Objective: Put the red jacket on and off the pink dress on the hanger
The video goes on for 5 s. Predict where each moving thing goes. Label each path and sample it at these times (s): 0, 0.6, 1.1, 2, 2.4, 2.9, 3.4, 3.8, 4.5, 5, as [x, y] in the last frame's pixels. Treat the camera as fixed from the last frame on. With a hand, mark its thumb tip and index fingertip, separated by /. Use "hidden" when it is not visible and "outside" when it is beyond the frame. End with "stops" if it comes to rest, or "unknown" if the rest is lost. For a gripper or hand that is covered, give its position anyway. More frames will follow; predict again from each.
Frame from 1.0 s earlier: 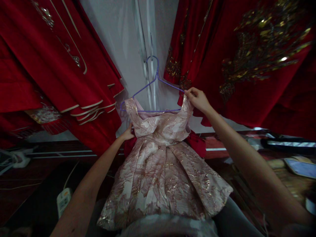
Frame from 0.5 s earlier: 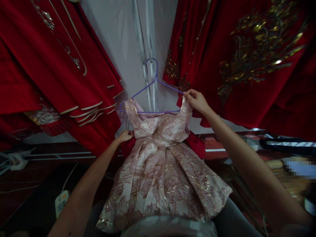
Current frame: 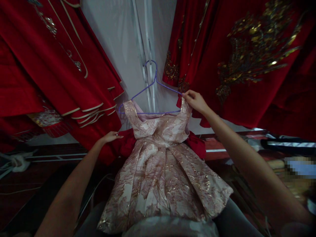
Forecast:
red jacket with jeweled clasps: [128, 142] [127, 128] [124, 125] [143, 119] [146, 118] [154, 115] [155, 113] [160, 112] [158, 124] [158, 125]
pink brocade dress: [162, 166] [161, 165] [159, 166] [161, 167] [161, 168] [161, 168] [161, 177] stops
purple wire hanger: [155, 94] [156, 92] [157, 93] [155, 92] [154, 94] [157, 92] [153, 77] stops
left hand: [123, 137]/[122, 134] [121, 97]/[123, 100] [129, 93]/[127, 90] [146, 96]/[147, 100] [146, 100]/[144, 101] [151, 101]/[148, 101] [148, 104]/[146, 102] [158, 120]/[158, 113] [156, 121]/[156, 118] [158, 119]/[158, 117]
right hand: [183, 95]/[184, 98] [185, 92]/[187, 95] [184, 94]/[186, 97] [171, 101]/[176, 103] [162, 102]/[167, 100] [196, 97]/[198, 94] [158, 109]/[161, 107] [158, 111]/[160, 111] [158, 117]/[158, 113] [159, 116]/[158, 110]

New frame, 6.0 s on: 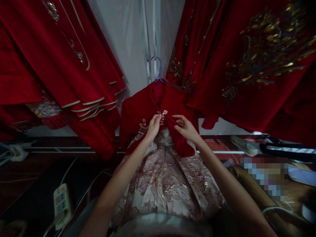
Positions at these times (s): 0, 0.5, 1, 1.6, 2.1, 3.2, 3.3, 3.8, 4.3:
red jacket with jeweled clasps: [160, 112] [160, 117] [159, 115] [159, 114] [158, 120] stops
left hand: [161, 115]/[164, 117] [149, 127]/[146, 124] [147, 125]/[146, 122] [147, 124]/[146, 122] [145, 140]/[142, 135] [152, 144]/[151, 140] [152, 144]/[150, 140] [151, 144]/[151, 142] [150, 143]/[146, 137]
right hand: [174, 126]/[172, 117] [177, 137]/[177, 135] [151, 124]/[150, 121] [150, 121]/[147, 118] [161, 137]/[160, 134] [155, 142]/[158, 138] [154, 141]/[157, 138] [154, 141]/[154, 140] [164, 129]/[164, 127]

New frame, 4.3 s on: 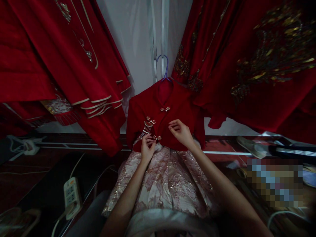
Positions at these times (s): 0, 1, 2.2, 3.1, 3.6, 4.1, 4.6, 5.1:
red jacket with jeweled clasps: [164, 117] [164, 117] [165, 117] [168, 119] [167, 120] [167, 95] [169, 101] [204, 144]
pink brocade dress: [165, 178] [165, 178] [165, 178] [165, 178] [165, 178] [165, 178] [165, 178] [168, 162]
left hand: [155, 141]/[151, 135] [156, 141]/[154, 140] [152, 122]/[152, 122] [169, 112]/[170, 111] [160, 104]/[161, 99] [132, 97]/[129, 91] [135, 105]/[134, 106] [138, 96]/[141, 96]
right hand: [170, 128]/[170, 125] [159, 140]/[160, 137] [165, 143]/[165, 137] [177, 144]/[174, 139] [164, 97]/[167, 96] [191, 95]/[191, 93] [205, 88]/[200, 96] [201, 92]/[198, 93]

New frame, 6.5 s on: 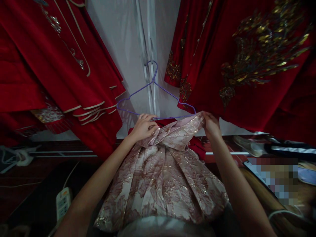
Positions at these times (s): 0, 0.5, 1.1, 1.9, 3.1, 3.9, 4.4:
red jacket with jeweled clasps: [197, 147] [197, 147] [197, 147] [197, 147] [127, 142] [119, 132] [139, 127]
left hand: [158, 127]/[158, 129] [160, 128]/[160, 129] [128, 106]/[130, 107] [117, 110]/[119, 110] [128, 135]/[123, 133] [123, 105]/[122, 108] [147, 93]/[145, 96]
right hand: [203, 113]/[203, 114] [200, 107]/[198, 107] [186, 93]/[188, 97] [185, 93]/[188, 96] [182, 95]/[186, 99] [185, 93]/[189, 98] [184, 91]/[188, 98]

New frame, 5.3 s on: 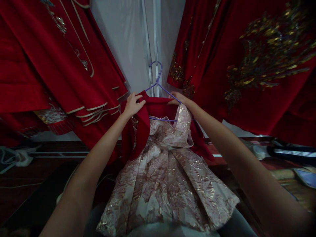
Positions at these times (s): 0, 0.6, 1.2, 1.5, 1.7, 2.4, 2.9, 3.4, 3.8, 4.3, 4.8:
red jacket with jeweled clasps: [143, 122] [148, 115] [160, 119] [162, 122] [162, 123] [162, 125] stops
pink brocade dress: [167, 170] [166, 170] [164, 184] stops
purple wire hanger: [159, 95] [161, 93] [159, 78] stops
left hand: [144, 101]/[144, 99] [147, 102]/[145, 101] [154, 112]/[154, 106] [157, 121]/[158, 116] [158, 121]/[159, 116] [157, 119]/[158, 117] [160, 121]/[161, 118] [160, 121]/[162, 119] [161, 123]/[162, 121] [163, 121]/[163, 122] [163, 120]/[162, 121]
right hand: [167, 101]/[170, 96] [200, 98]/[197, 94] [159, 112]/[164, 115] [163, 113]/[165, 116] [163, 114]/[166, 113] [161, 118]/[163, 113] [162, 117]/[163, 112] stops

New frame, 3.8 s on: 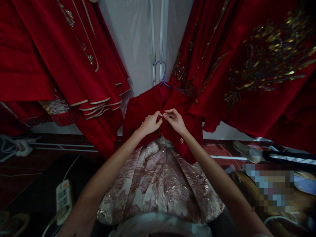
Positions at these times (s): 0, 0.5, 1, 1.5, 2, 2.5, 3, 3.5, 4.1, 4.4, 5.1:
right hand: [165, 116]/[166, 113] [164, 113]/[165, 112] [164, 114]/[164, 112] [164, 116]/[163, 113] [162, 117]/[162, 113] [163, 116]/[161, 110] [164, 116]/[161, 110] [163, 115]/[163, 110] [164, 114]/[163, 110] [165, 113]/[165, 109] [171, 133]/[167, 123]

